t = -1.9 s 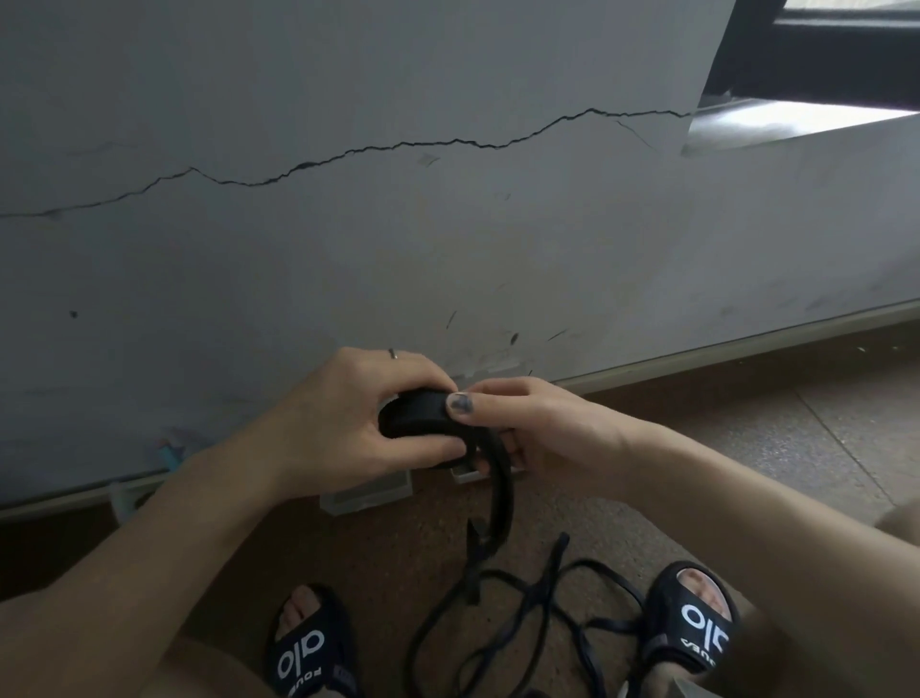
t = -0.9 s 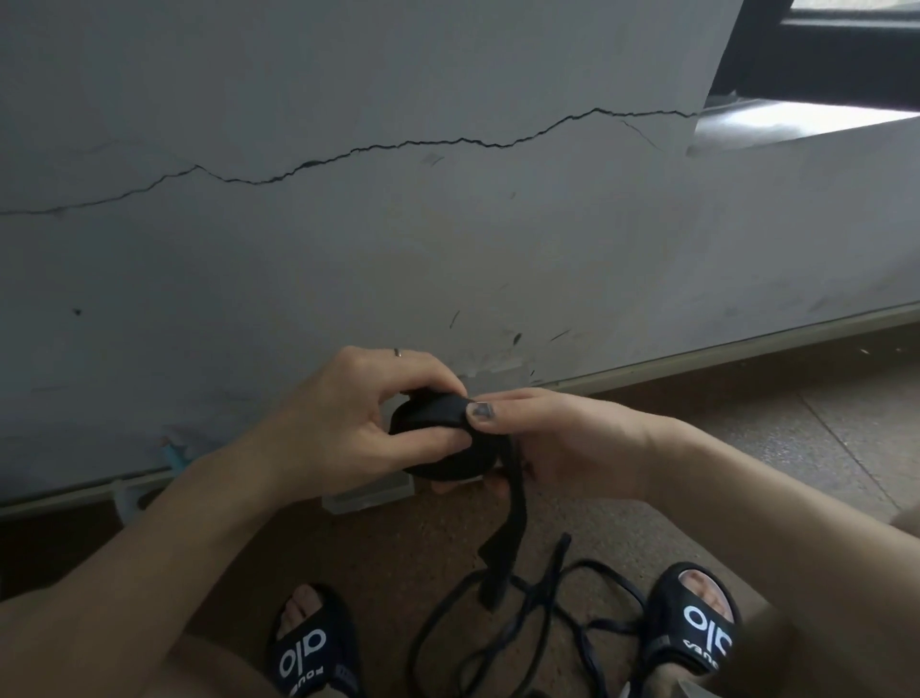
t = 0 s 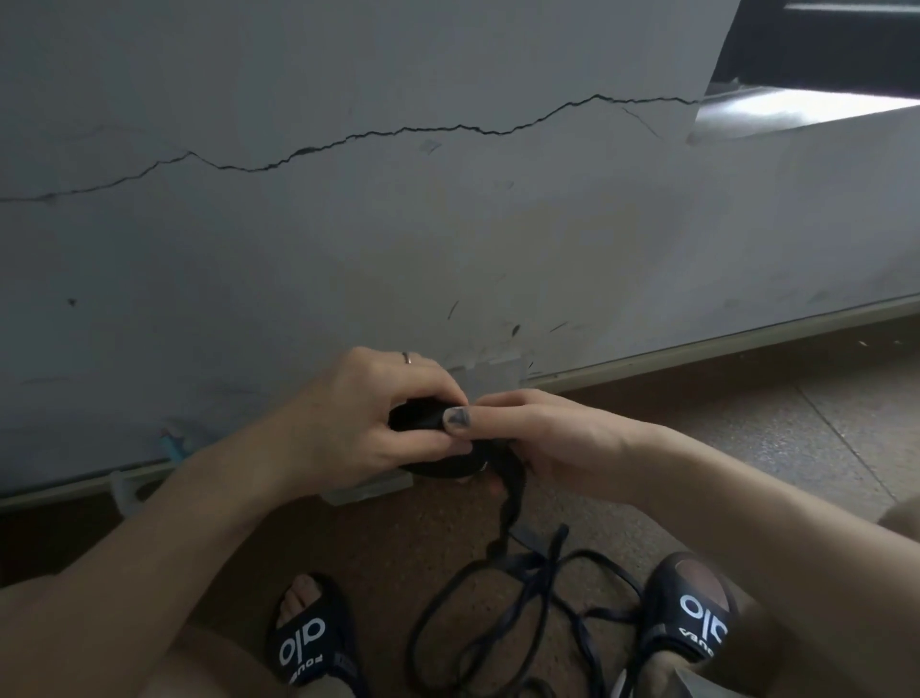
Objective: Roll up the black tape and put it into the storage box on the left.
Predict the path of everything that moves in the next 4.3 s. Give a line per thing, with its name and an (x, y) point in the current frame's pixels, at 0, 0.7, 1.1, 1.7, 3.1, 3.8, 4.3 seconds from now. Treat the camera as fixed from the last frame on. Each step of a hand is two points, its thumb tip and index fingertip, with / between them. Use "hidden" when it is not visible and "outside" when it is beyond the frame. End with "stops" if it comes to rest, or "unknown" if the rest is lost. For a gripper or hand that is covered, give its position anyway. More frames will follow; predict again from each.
wide black band: (443, 436) (449, 439) (448, 433) (443, 431) (446, 442) (427, 389) (438, 429)
left hand: (470, 440)/(471, 416) (473, 447)/(475, 421) (470, 438)/(470, 417) (469, 439)/(473, 411) (470, 449)/(478, 420) (427, 343)/(445, 332) (473, 413)/(476, 391)
right hand: (450, 420)/(433, 443) (447, 422)/(439, 440) (447, 405)/(444, 440) (451, 410)/(445, 437) (446, 428)/(449, 446) (483, 355)/(448, 400) (461, 384)/(438, 428)

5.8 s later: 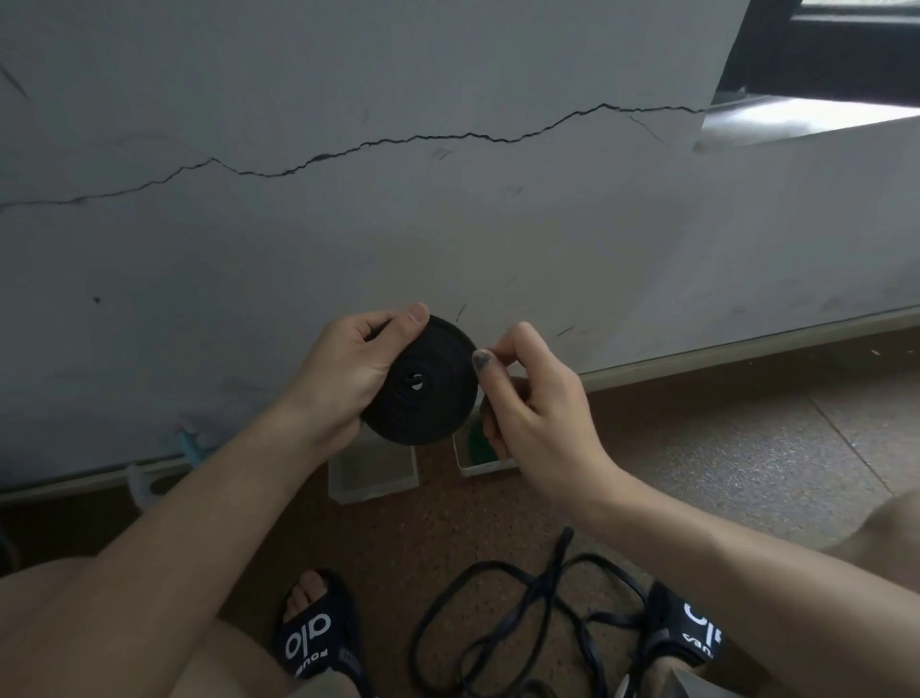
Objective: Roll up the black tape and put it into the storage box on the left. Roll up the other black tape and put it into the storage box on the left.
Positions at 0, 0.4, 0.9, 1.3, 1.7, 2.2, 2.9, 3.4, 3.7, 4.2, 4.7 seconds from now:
wide black band: (420, 380) (401, 387) (374, 459) (364, 460) (375, 459) (375, 461) (378, 461) (377, 462) (373, 457) (384, 451) (378, 463)
narrow black band: (526, 612) (526, 612) (526, 612) (526, 612) (526, 612) (526, 612) (526, 612) (526, 612) (526, 612) (526, 612) (453, 542)
left hand: (421, 306)/(436, 334) (366, 337)/(385, 362) (339, 438)/(337, 445) (355, 468)/(348, 449) (367, 468)/(363, 456) (373, 479)/(373, 462) (368, 479)/(372, 464) (369, 478)/(379, 455) (378, 461)/(384, 449) (379, 463)/(378, 448) (411, 499)/(417, 483)
right hand: (481, 355)/(493, 379) (416, 354)/(423, 354) (394, 434)/(407, 434) (386, 441)/(401, 441) (386, 445)/(398, 444) (387, 448)/(399, 447) (391, 460)/(398, 453) (387, 459)/(392, 450) (388, 460)/(388, 442) (403, 483)/(399, 467) (484, 571)/(478, 565)

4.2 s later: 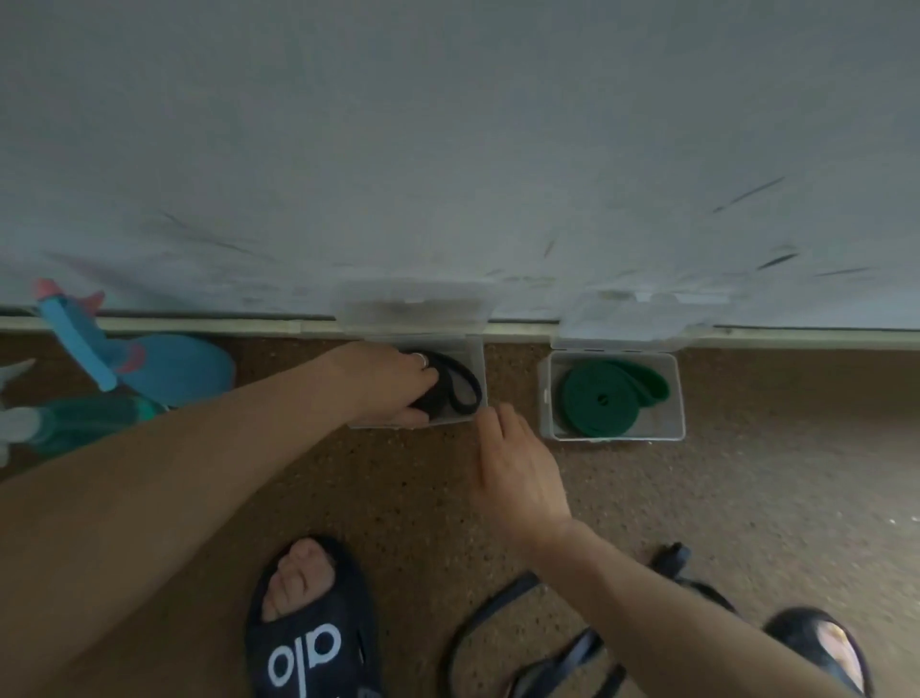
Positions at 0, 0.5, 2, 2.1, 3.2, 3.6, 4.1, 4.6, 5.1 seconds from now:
wide black band: (437, 384) (423, 400) stops
narrow black band: (553, 648) (563, 656) outside outside outside (851, 490) outside outside outside
left hand: (432, 409)/(427, 377) (509, 522)/(512, 482) unknown
right hand: (472, 455)/(467, 425) (565, 593)/(548, 570) unknown

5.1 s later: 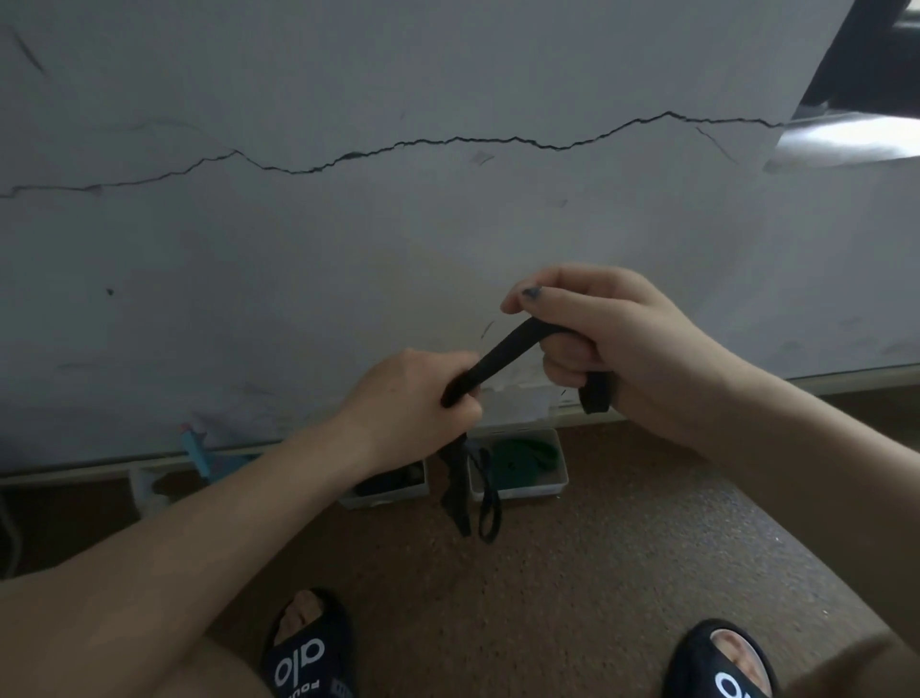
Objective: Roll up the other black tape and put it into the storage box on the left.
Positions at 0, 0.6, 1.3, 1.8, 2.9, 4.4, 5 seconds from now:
narrow black band: (464, 391) (466, 405) (469, 424) (505, 390) (486, 399) (478, 424) (496, 392)
left hand: (476, 398)/(469, 406) (476, 391)/(471, 390) (481, 419)/(495, 401) (444, 443)/(445, 449) (507, 402)/(500, 421) (501, 453)/(496, 439) (474, 394)/(480, 392)
right hand: (530, 296)/(513, 316) (513, 337)/(492, 333) (481, 364)/(463, 357) (565, 286)/(536, 288) (534, 327)/(508, 340) (503, 364)/(533, 402) (560, 347)/(578, 383)

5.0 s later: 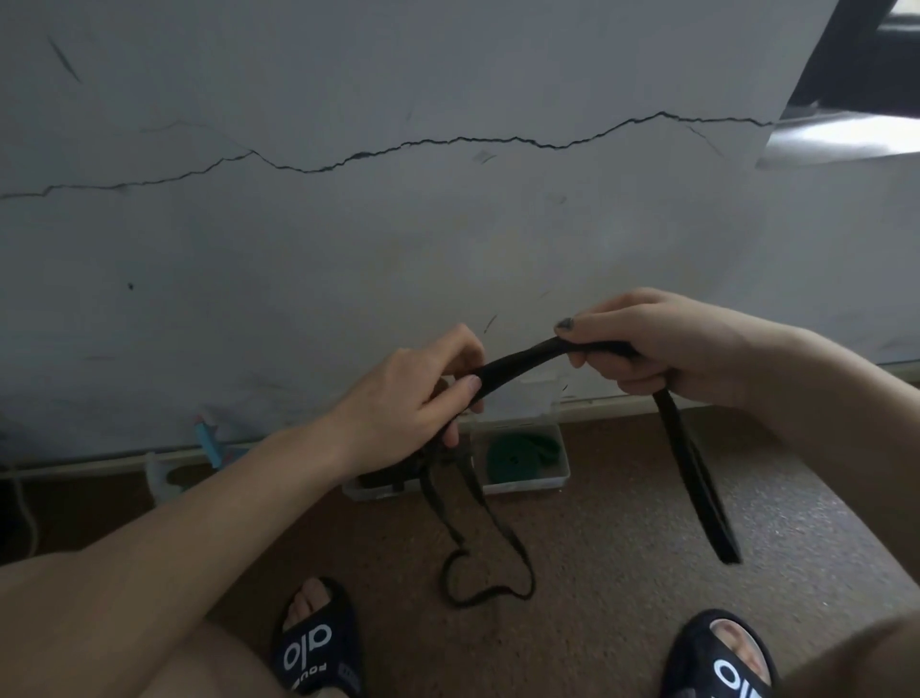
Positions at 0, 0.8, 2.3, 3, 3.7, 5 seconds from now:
narrow black band: (496, 376) (495, 387) (468, 419) (475, 409) (490, 426) (491, 438)
left hand: (475, 378)/(481, 376) (486, 397)/(464, 387) (472, 449)/(473, 416) (470, 417)/(467, 409) (476, 430)/(468, 420) (489, 449)/(472, 439)
right hand: (557, 332)/(574, 367) (561, 352)/(565, 391) (518, 398)/(528, 429) (527, 413)/(542, 436) (529, 430)/(532, 444) (522, 443)/(517, 442)

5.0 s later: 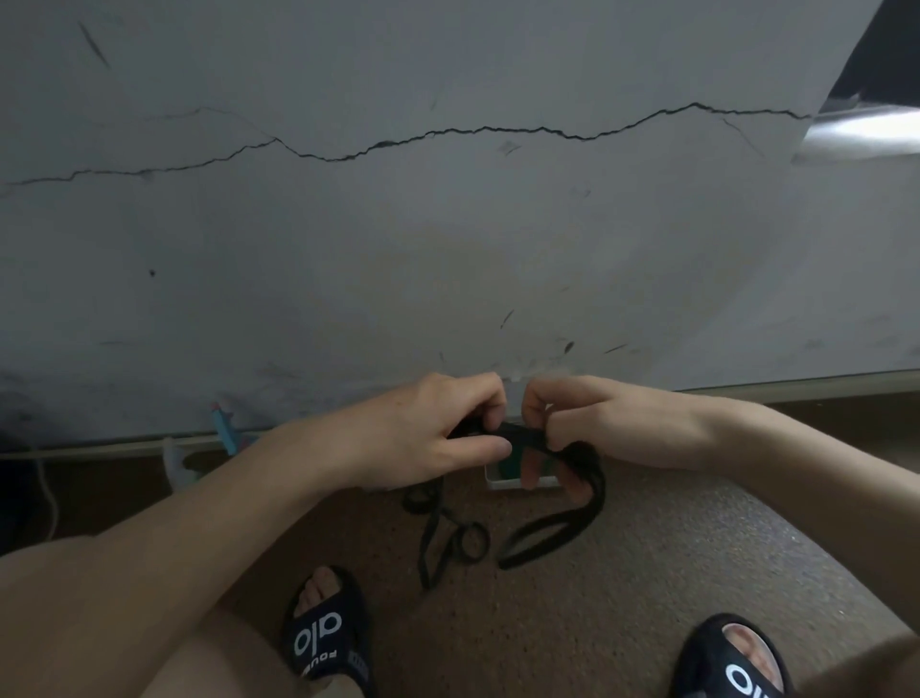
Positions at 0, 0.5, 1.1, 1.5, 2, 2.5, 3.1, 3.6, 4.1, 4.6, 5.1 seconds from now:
narrow black band: (510, 435) (492, 434) (506, 405) (525, 363) (526, 397) (517, 393) (512, 396) (513, 404) (495, 405) (489, 396) (503, 384)
left hand: (509, 446)/(491, 435) (514, 455)/(498, 434) (494, 442)/(481, 425) (361, 484)/(365, 461) (525, 419)/(520, 387) (531, 415)/(513, 384) (534, 427)/(515, 396) (508, 417)/(510, 413) (504, 421)/(520, 408) (508, 452)/(505, 413) (493, 394)/(510, 376)
right hand: (542, 440)/(537, 439) (510, 434)/(509, 440) (542, 377)/(546, 409) (621, 289)/(619, 312) (546, 376)/(565, 412) (533, 381)/(576, 405) (533, 374)/(565, 419) (538, 418)/(543, 421) (508, 404)/(534, 431) (523, 367)/(539, 398) (554, 362)/(542, 388)

